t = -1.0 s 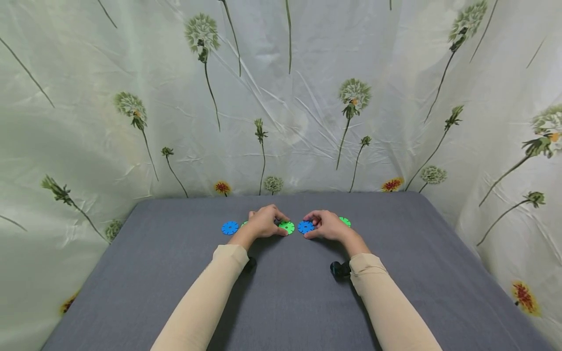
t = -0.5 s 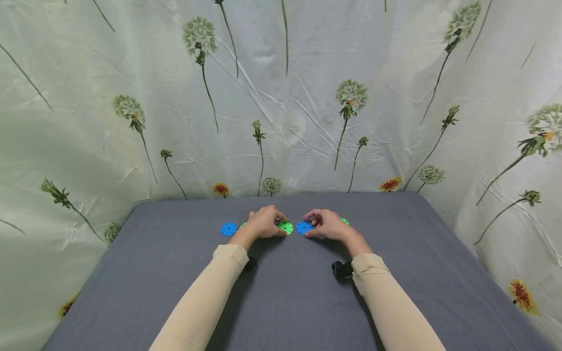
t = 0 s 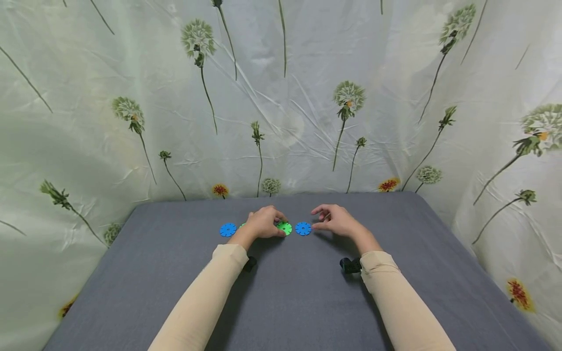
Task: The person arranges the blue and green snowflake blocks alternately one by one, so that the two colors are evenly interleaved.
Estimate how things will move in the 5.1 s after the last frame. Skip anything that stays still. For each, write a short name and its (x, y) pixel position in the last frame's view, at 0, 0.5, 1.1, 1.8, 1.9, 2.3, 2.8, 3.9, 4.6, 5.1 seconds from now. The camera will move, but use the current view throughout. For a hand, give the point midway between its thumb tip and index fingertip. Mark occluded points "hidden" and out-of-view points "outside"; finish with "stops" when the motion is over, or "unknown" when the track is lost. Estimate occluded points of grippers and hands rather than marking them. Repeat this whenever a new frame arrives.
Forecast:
green snowflake block: (340, 224) (340, 224) (339, 223) (340, 223) (339, 223) (340, 222) (340, 223) (332, 226) (324, 227) (321, 228)
left hand: (285, 231) (290, 228) (303, 228) stops
right hand: (310, 222) (326, 218) (336, 223) (335, 225) (335, 225) (336, 224) (336, 226) (328, 227) (318, 230) (317, 228)

